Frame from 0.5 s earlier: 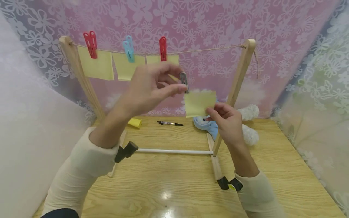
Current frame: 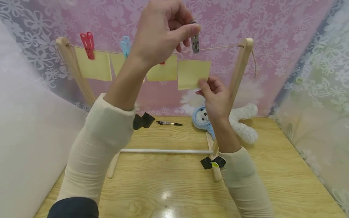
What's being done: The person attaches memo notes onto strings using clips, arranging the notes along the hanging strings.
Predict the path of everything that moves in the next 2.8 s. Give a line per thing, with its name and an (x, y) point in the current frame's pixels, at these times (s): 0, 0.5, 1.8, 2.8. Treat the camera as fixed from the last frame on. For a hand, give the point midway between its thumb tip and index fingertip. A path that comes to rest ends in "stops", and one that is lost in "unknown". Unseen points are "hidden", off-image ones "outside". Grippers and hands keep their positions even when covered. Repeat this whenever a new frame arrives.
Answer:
right hand: (202, 80) (205, 74) stops

